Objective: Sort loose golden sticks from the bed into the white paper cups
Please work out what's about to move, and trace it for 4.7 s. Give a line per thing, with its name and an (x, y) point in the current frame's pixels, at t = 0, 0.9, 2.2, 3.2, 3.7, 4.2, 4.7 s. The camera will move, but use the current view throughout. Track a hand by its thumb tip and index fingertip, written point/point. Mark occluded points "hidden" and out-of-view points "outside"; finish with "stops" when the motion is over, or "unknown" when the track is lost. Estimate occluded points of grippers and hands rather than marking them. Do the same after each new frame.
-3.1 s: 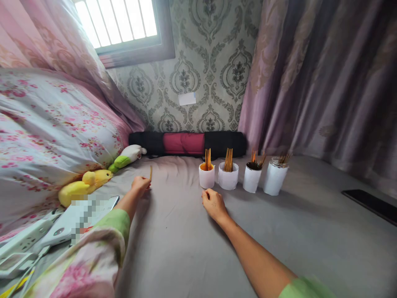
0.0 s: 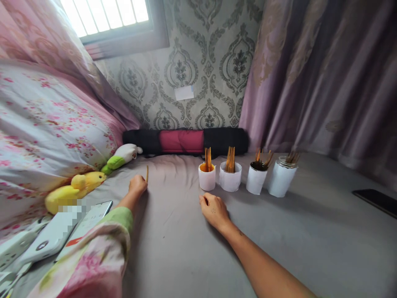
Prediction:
golden stick: (147, 175) (146, 174) hidden (159, 179) (168, 184) (175, 191) (181, 197)

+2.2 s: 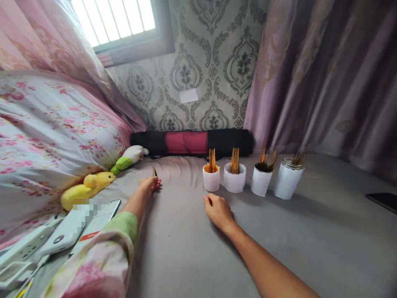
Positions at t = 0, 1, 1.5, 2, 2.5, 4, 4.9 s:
golden stick: hidden (164, 179) (174, 183) (181, 189) (187, 194) (201, 195) (202, 199)
right hand: (206, 197)/(207, 205) (206, 197)/(207, 205) (206, 197)/(206, 206) (206, 197)/(205, 205) (204, 198)/(203, 205) (202, 190)/(199, 201) (198, 196)/(199, 202)

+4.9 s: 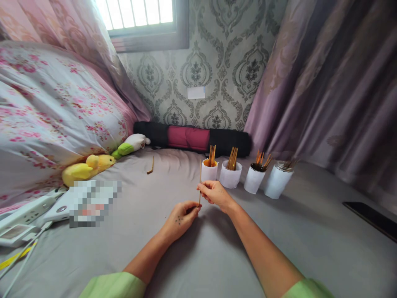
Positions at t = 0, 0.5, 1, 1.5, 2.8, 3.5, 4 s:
golden stick: (200, 187) (201, 186) (202, 185) (203, 185) (204, 191) (208, 188) (209, 185)
left hand: (201, 209)/(205, 211) (202, 206)/(204, 206) (197, 204)/(199, 203) (195, 206)/(198, 202) (196, 206)/(198, 202) (196, 207)/(198, 203) (192, 202)/(194, 199)
right hand: (198, 184)/(197, 190) (200, 184)/(197, 189) (201, 184)/(198, 189) (202, 185)/(200, 189) (211, 174)/(209, 180) (223, 167)/(220, 172) (226, 165)/(226, 170)

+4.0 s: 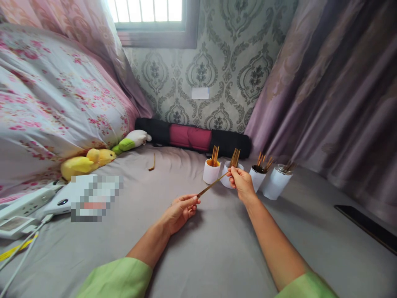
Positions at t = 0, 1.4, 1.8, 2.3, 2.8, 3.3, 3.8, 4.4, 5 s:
golden stick: (213, 184) (230, 153) (227, 154) (224, 155) (221, 157) (219, 157) stops
left hand: (197, 199)/(198, 196) (184, 187)/(186, 185) stops
right hand: (231, 165)/(229, 170) (249, 138)/(246, 142) (239, 138)/(237, 142) (232, 140)/(230, 144) (225, 144)/(223, 147) (222, 147)/(220, 150) (221, 149)/(219, 151) (220, 151)/(218, 152) (218, 154)/(218, 156)

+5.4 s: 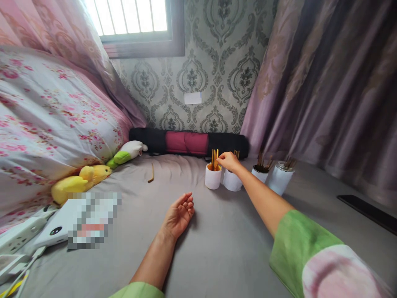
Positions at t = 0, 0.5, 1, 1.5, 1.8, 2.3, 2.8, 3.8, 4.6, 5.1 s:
left hand: (188, 196)/(190, 194) (188, 196)/(190, 194) (188, 196)/(190, 195) (188, 197)/(190, 195) (188, 198)/(190, 195) (187, 198)/(190, 196) (187, 197)/(189, 196) (192, 199)/(193, 197) (180, 185)/(178, 184) (168, 179)/(165, 180)

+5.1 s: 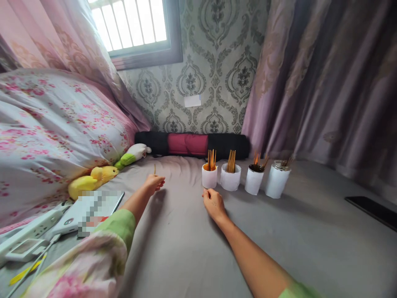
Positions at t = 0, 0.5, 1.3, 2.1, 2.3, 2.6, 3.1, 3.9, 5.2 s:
left hand: (166, 179)/(163, 180) (156, 179)/(155, 179) (150, 177)/(151, 177) (154, 178)/(153, 178) stops

